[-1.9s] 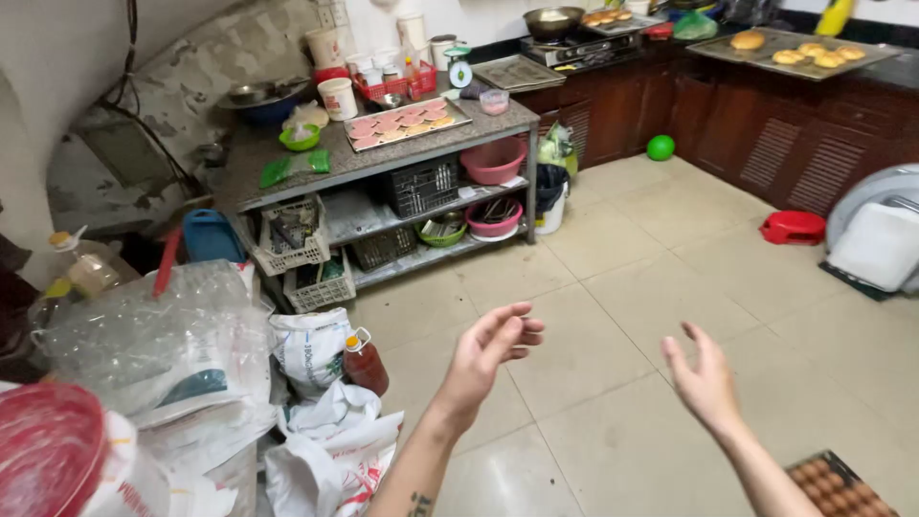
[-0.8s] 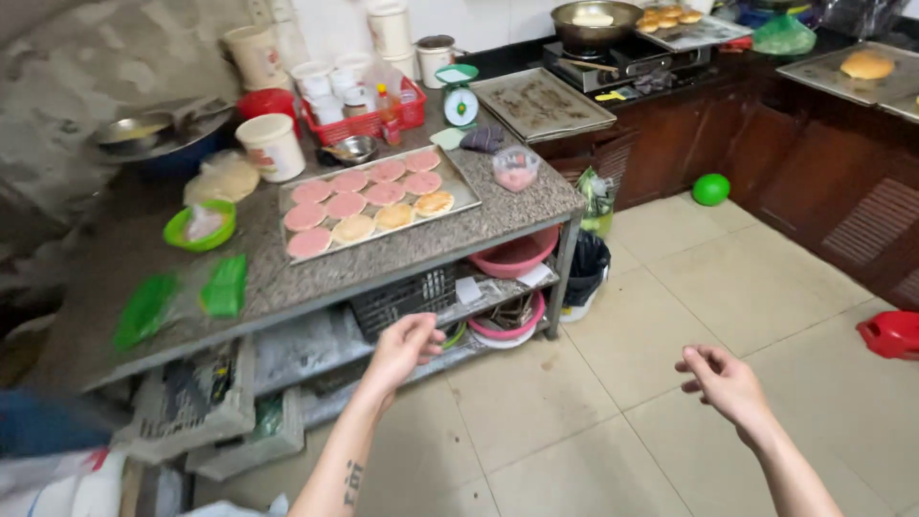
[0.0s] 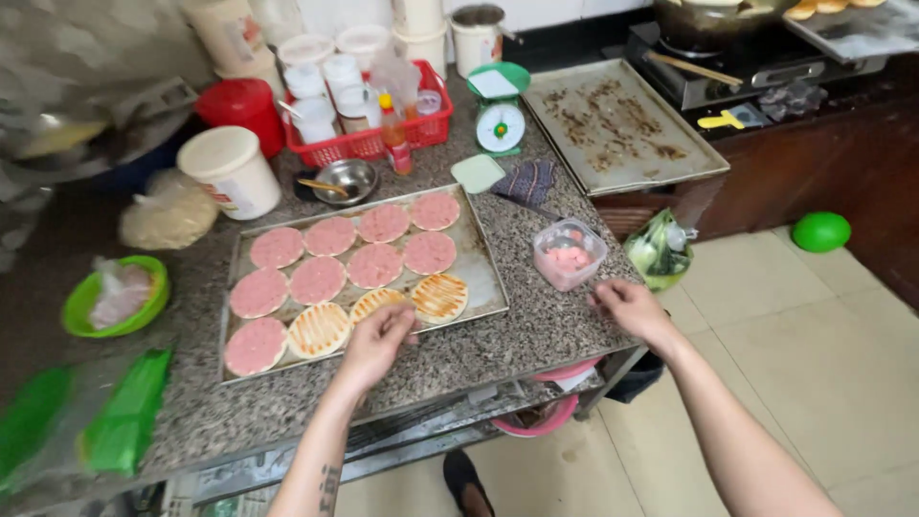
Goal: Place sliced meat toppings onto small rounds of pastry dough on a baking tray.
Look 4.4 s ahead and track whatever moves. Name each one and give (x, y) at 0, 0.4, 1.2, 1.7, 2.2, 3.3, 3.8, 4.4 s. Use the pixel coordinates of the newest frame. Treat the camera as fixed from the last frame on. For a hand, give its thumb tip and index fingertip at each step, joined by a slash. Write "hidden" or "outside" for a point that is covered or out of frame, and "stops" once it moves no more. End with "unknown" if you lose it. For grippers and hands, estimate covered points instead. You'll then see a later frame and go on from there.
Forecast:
handful of pink sausage slices: hidden hidden hidden hidden (561, 268) (441, 318) (423, 333) (428, 348)
left hand: (409, 315)/(414, 308) (528, 278)/(527, 276) (550, 275)/(540, 274) (549, 270)/(537, 269) (546, 265)/(529, 266) (423, 301)/(425, 300) (400, 315)/(399, 323) (392, 316)/(396, 326)
right hand: (593, 291)/(588, 292) (586, 279)/(581, 284) (565, 258)/(557, 259) (553, 296)/(549, 281) (561, 263)/(558, 258) (445, 313)/(437, 309) (419, 319)/(419, 325) (421, 339)/(420, 343)

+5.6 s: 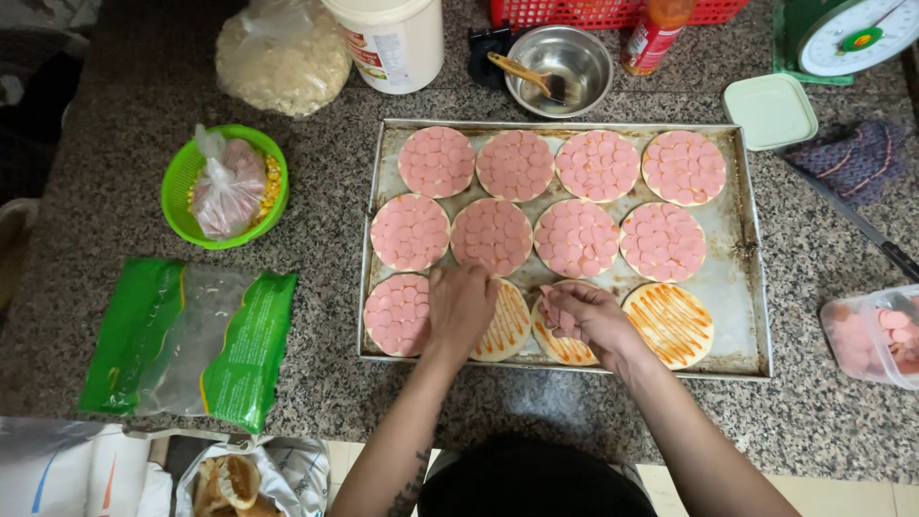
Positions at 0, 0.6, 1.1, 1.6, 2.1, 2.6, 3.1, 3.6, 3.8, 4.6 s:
handful of pink sausage slices: (559, 312) (551, 315) (533, 312) (541, 317) (538, 317) (535, 311) (542, 312) (533, 319) (538, 315) (547, 314)
left hand: (499, 281)/(488, 286) (491, 280)/(483, 287) (517, 298)/(509, 293) (479, 287)/(473, 295) (496, 287)/(485, 301) (513, 294)/(502, 299) (481, 293)/(479, 295) (512, 311)/(509, 308) (502, 300)/(496, 297) (501, 296)/(488, 308)
right hand: (549, 291)/(546, 292) (543, 299)/(539, 300) (527, 301)/(524, 298) (536, 298)/(530, 299) (534, 302)/(530, 303) (536, 297)/(530, 295) (540, 298)/(533, 292) (529, 291)/(522, 301) (534, 292)/(528, 299) (541, 299)/(537, 296)

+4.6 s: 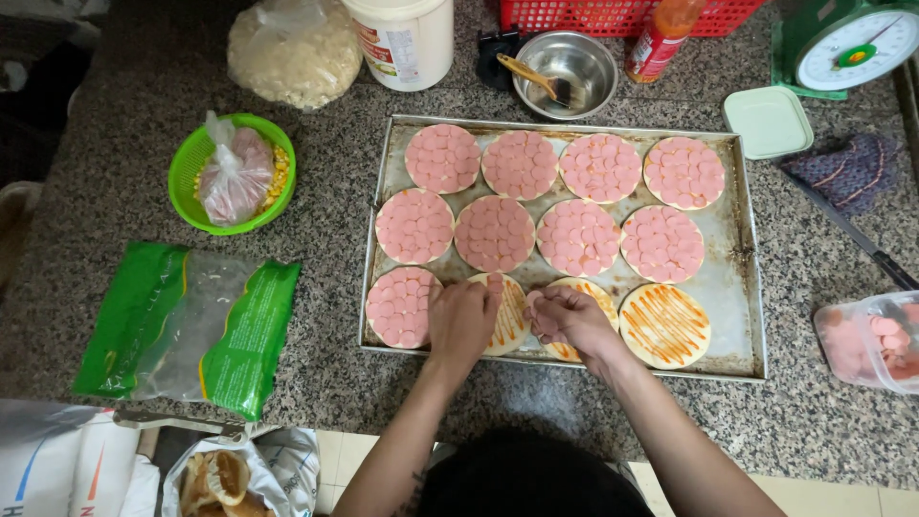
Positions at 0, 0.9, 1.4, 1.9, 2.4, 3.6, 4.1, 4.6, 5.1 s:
left hand: (496, 296)/(483, 308) (499, 296)/(480, 303) (495, 290)/(486, 292) (497, 303)/(487, 309) (499, 295)/(482, 308) (480, 308)/(475, 311) (486, 314)/(476, 321) (511, 311)/(501, 309) (479, 319)/(471, 323)
right hand: (536, 299)/(532, 297) (531, 298)/(527, 295) (528, 302)/(519, 297) (535, 306)/(530, 292) (536, 295)/(529, 296) (534, 290)/(534, 290) (528, 294)/(526, 295) (518, 304)/(515, 305) (520, 301)/(516, 300)

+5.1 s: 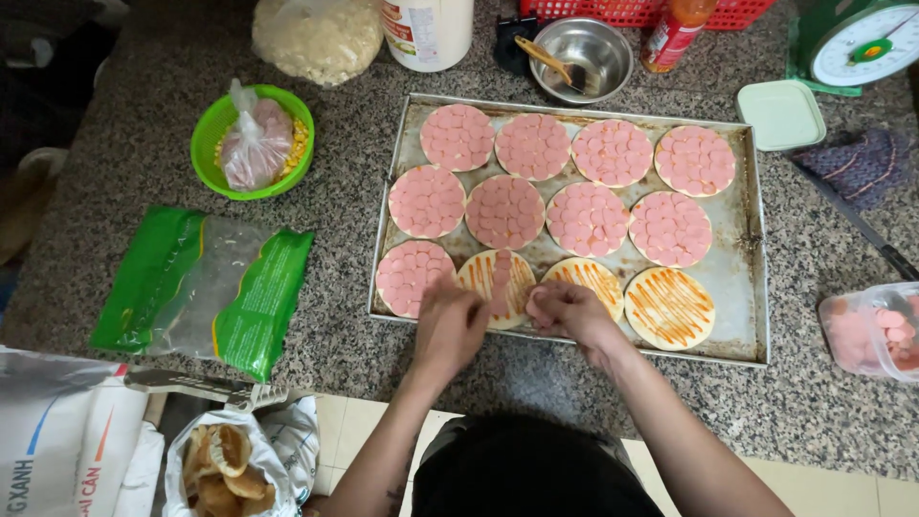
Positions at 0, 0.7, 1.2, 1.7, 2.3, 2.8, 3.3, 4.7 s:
left hand: (493, 308)/(484, 312) (495, 317)/(482, 327) (524, 310)/(519, 306) (497, 279)/(492, 282) (494, 275)/(482, 277) (521, 295)/(512, 292) (472, 278)/(463, 285) (470, 284)/(466, 286)

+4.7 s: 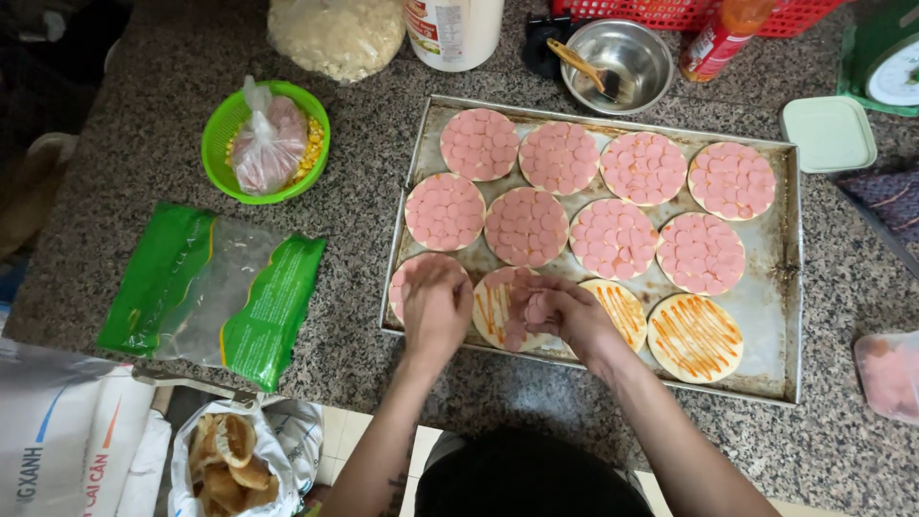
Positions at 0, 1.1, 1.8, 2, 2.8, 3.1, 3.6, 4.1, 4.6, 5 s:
left hand: (469, 287)/(465, 288) (523, 300)/(520, 285) (527, 291)/(515, 292) (526, 292)/(520, 292) (475, 292)/(463, 306) (468, 292)/(455, 306) (484, 291)/(475, 295) (458, 291)/(451, 299) (476, 307)/(465, 310) (509, 296)/(503, 295)
right hand: (540, 295)/(529, 279) (544, 278)/(531, 286) (532, 281)/(524, 289) (537, 274)/(529, 286) (540, 273)/(537, 286) (537, 277)/(534, 284) (517, 292)/(514, 289) (520, 290)/(511, 282) (525, 296)/(521, 285) (517, 296)/(513, 288)

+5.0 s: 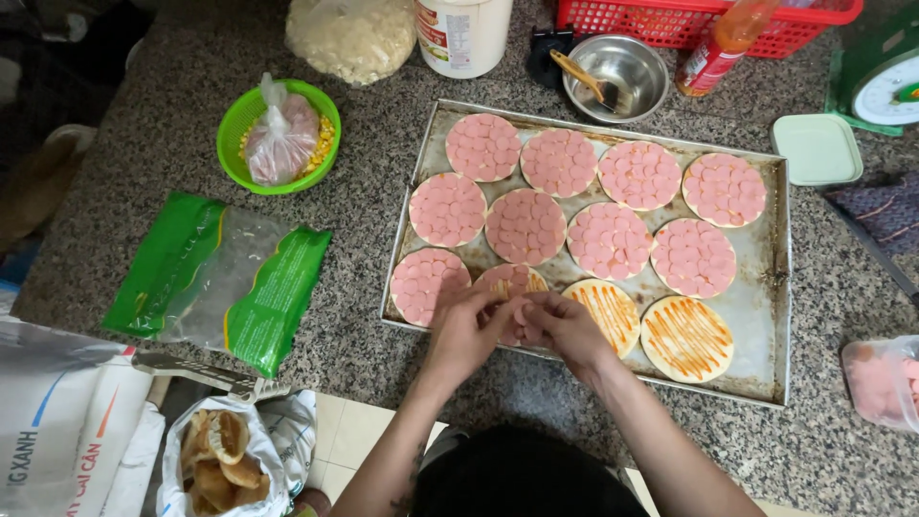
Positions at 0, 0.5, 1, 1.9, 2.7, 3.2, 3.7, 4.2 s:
handful of pink sausage slices: (527, 317) (531, 320) (532, 327) (548, 322) (534, 330) (545, 326) (542, 325) (537, 332)
left hand: (517, 305)/(510, 304) (502, 300)/(501, 306) (519, 307)/(506, 312) (492, 324)/(479, 325) (530, 313)/(517, 313) (500, 296)/(497, 297) (499, 292)/(487, 296) (531, 317)/(525, 312)
right hand: (524, 307)/(520, 299) (526, 303)/(520, 305) (528, 301)/(524, 310) (546, 294)/(544, 304) (532, 306)/(525, 310) (539, 309)/(536, 308) (543, 305)/(537, 302) (528, 314)/(525, 309)

